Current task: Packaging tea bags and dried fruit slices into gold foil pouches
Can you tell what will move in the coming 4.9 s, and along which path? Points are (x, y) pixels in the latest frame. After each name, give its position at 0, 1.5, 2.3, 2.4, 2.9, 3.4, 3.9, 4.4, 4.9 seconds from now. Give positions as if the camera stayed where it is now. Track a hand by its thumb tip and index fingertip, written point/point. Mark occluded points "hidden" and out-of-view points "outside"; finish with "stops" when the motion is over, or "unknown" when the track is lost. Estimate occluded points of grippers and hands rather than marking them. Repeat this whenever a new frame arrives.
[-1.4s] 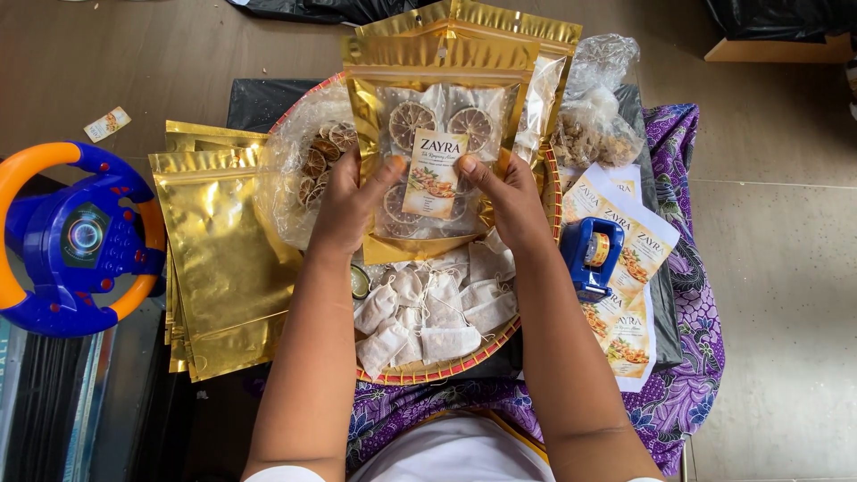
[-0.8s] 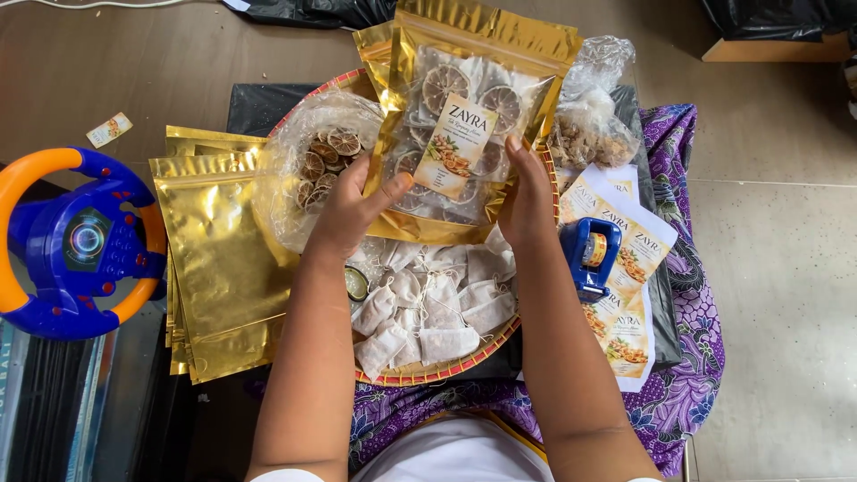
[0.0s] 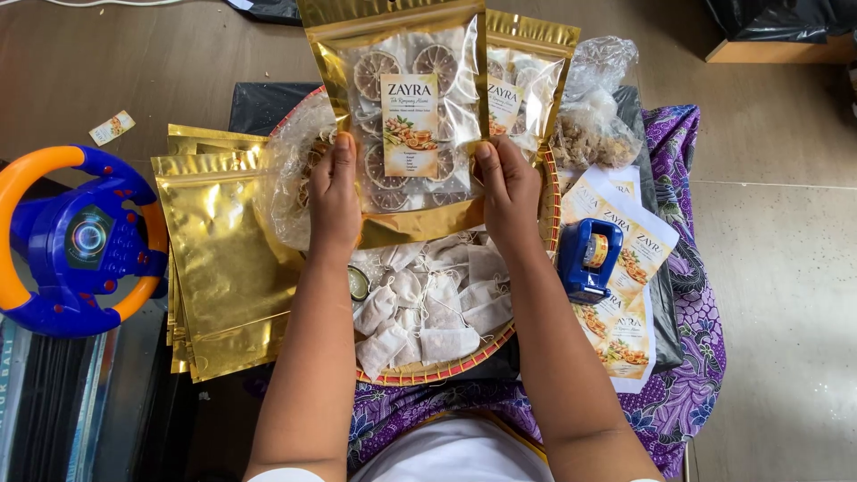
filled gold ZAYRA pouch: (407, 114) (379, 134) (439, 191) (436, 196) (434, 200) (440, 204) (441, 206) (450, 210) (449, 204)
left hand: (345, 135)/(374, 155) (307, 136)/(334, 167) (373, 141)/(392, 142) (369, 147)/(380, 147) (381, 128)/(352, 63) (501, 119)/(498, 117) (501, 122)/(534, 108) (520, 126)/(537, 99) (487, 125)/(476, 116)
right hand: (486, 145)/(478, 167) (468, 153)/(457, 176) (521, 143)/(504, 143) (515, 141)/(496, 140) (509, 144)/(506, 170) (515, 146)/(496, 148) (520, 143)/(509, 130) (529, 138)/(529, 135) (528, 137)/(530, 136)

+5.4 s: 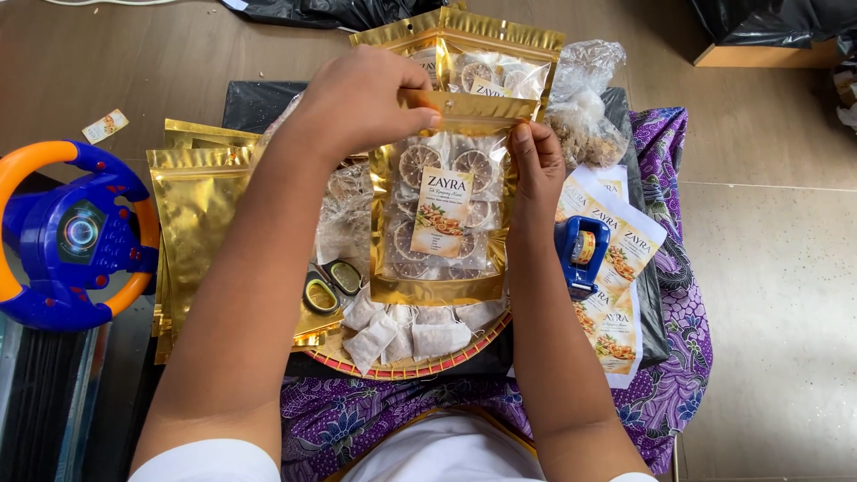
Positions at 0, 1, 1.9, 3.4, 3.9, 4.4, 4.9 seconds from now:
filled gold ZAYRA pouch: (443, 201) (438, 204) (439, 129) (341, 66) (299, 37) (416, 89) (396, 103)
filled gold ZAYRA pouch: (498, 70) (498, 70) (498, 70) (475, 110) (497, 104) (522, 95) (509, 105)
left hand: (433, 120)/(413, 116) (394, 122)/(389, 123) (404, 134)/(401, 151) (354, 129)/(306, 87) (325, 118)/(272, 91) (398, 137)/(377, 95) (374, 150)/(354, 90)
right hand: (521, 133)/(521, 132) (515, 133)/(511, 131) (503, 129)/(491, 114) (516, 136)/(565, 113) (537, 133)/(567, 111) (556, 134)/(586, 109) (548, 136)/(576, 114)

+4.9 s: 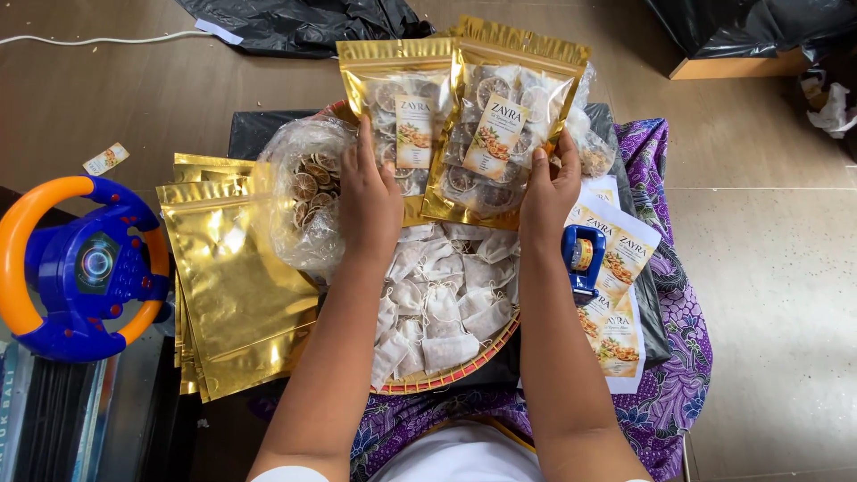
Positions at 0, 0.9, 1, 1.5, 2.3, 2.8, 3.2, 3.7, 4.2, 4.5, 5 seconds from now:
filled gold ZAYRA pouch: (400, 127) (388, 134) (387, 134) (382, 137) (382, 137) (382, 137) (382, 137) (383, 132) (387, 124) (387, 124) (377, 120)
filled gold ZAYRA pouch: (505, 125) (481, 133) (479, 134) (477, 134) (477, 134) (477, 134) (477, 134) (477, 134) (477, 134) (477, 134) (486, 114)
clear bag of dried citrus slices: (305, 191) (305, 191) (305, 191) (305, 191) (305, 191) (305, 191) (283, 178) (263, 180) (255, 191) (275, 188) (293, 207)
left hand: (381, 172)/(361, 117) (371, 172)/(343, 129) (380, 183)/(347, 133) (424, 254)/(426, 238) (431, 259)/(419, 246) (419, 253)/(421, 255) (361, 238)/(334, 167) (281, 205)/(283, 197) (283, 214)/(283, 200) (323, 217)/(323, 204) (429, 177)/(424, 117)
right hand: (542, 152)/(567, 130) (504, 164)/(546, 121) (505, 167)/(546, 120) (483, 232)/(467, 235) (472, 260)/(460, 241) (463, 255)/(455, 242) (374, 235)/(355, 194) (375, 234)/(354, 198) (382, 229)/(368, 205) (377, 215)/(366, 192) (435, 196)/(425, 153)

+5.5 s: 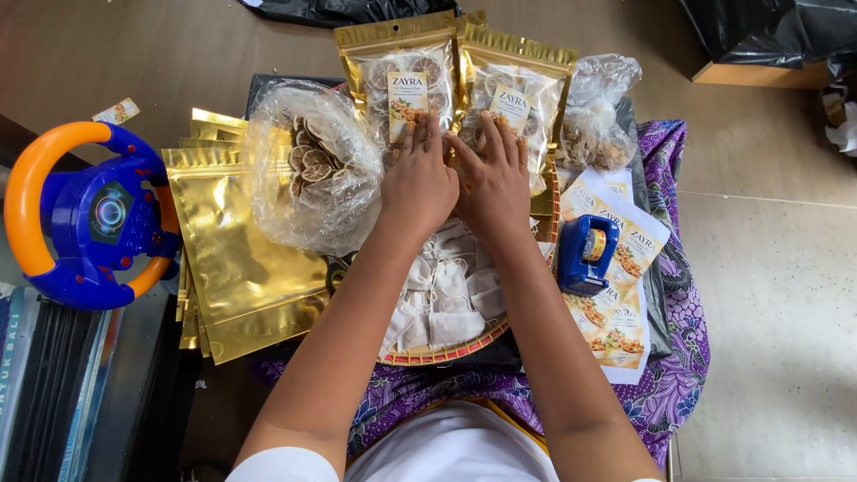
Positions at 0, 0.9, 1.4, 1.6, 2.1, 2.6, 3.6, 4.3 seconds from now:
filled gold ZAYRA pouch: (402, 96) (401, 119) stops
left hand: (440, 172)/(432, 115) (435, 235)/(438, 215) (434, 235)/(439, 220) (441, 236)/(441, 218) (451, 224)/(447, 203) (454, 222)/(451, 215) (347, 266)/(352, 254) (333, 292)/(339, 253)
right hand: (453, 175)/(447, 137) (483, 233)/(468, 222) (473, 235)/(466, 231) (460, 238)/(459, 222) (465, 225)/(471, 202) (459, 232)/(463, 230) (413, 270)/(402, 263) (382, 274)/(388, 270)

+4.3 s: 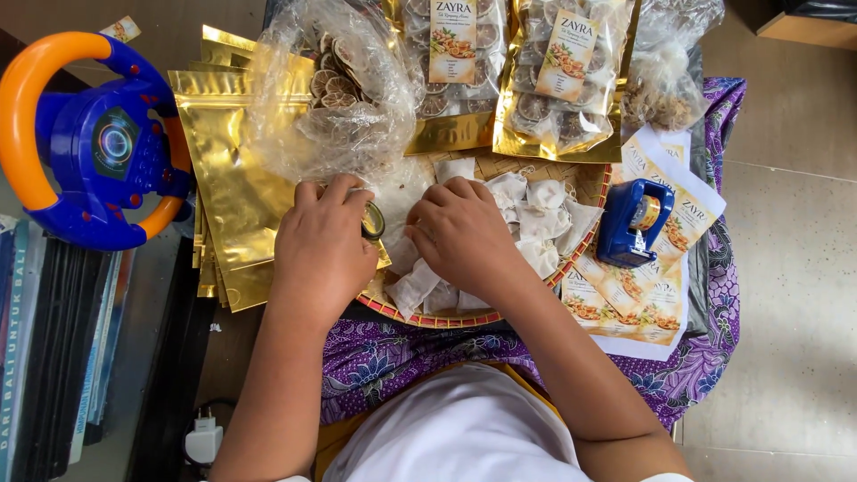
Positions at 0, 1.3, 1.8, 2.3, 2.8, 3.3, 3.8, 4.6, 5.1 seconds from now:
small translucent sachet: hidden hidden hidden hidden hidden hidden (381, 198) (398, 216) (469, 155)
left hand: (359, 246)/(366, 204) (348, 246)/(356, 188) (385, 265)/(381, 221) (375, 274)/(366, 216) (356, 271)/(357, 208) (355, 269)/(360, 203) (350, 268)/(345, 193) (386, 268)/(355, 194) (433, 219)/(427, 203)
right hand: (411, 230)/(417, 226) (518, 215)/(525, 211) (396, 251)/(399, 234) (411, 254)/(413, 250) (377, 282)/(368, 201) (386, 233)/(372, 210) (415, 227)/(377, 213) (426, 203)/(428, 191) (523, 139)/(528, 131)

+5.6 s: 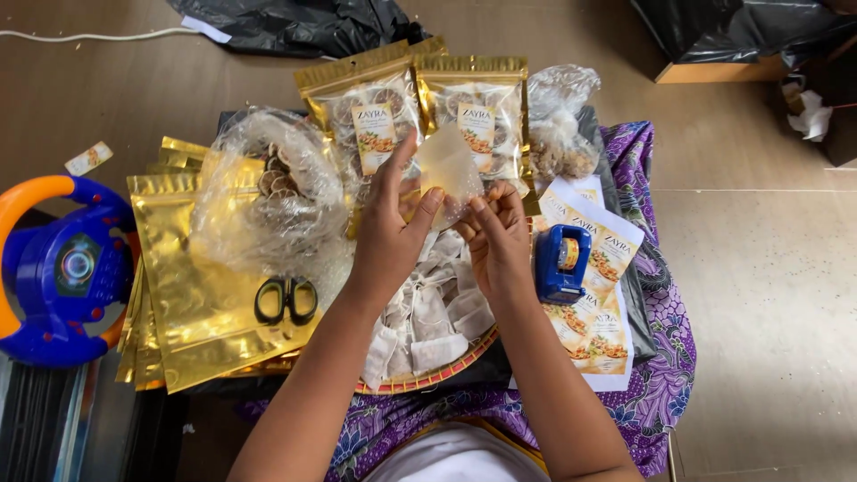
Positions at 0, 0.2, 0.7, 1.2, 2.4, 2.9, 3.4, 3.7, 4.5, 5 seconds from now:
small translucent sachet: (447, 167) (447, 170) (436, 193) (444, 211) (405, 181) (395, 177) (391, 176) (396, 178) (425, 189) (419, 190)
left hand: (437, 190)/(410, 134) (435, 191)/(416, 168) (426, 197)/(422, 203) (438, 212)/(436, 213) (388, 186)/(390, 191) (379, 179)/(384, 183) (373, 175)/(378, 180) (383, 176)/(385, 182) (408, 193)/(408, 199) (401, 191)/(400, 194)
right hand: (477, 201)/(491, 194) (470, 206)/(493, 197) (457, 217)/(470, 199) (448, 221)/(454, 218) (433, 243)/(421, 229) (426, 238)/(422, 235) (463, 192)/(459, 180) (488, 181)/(470, 190) (475, 169)/(471, 173) (448, 213)/(456, 193)

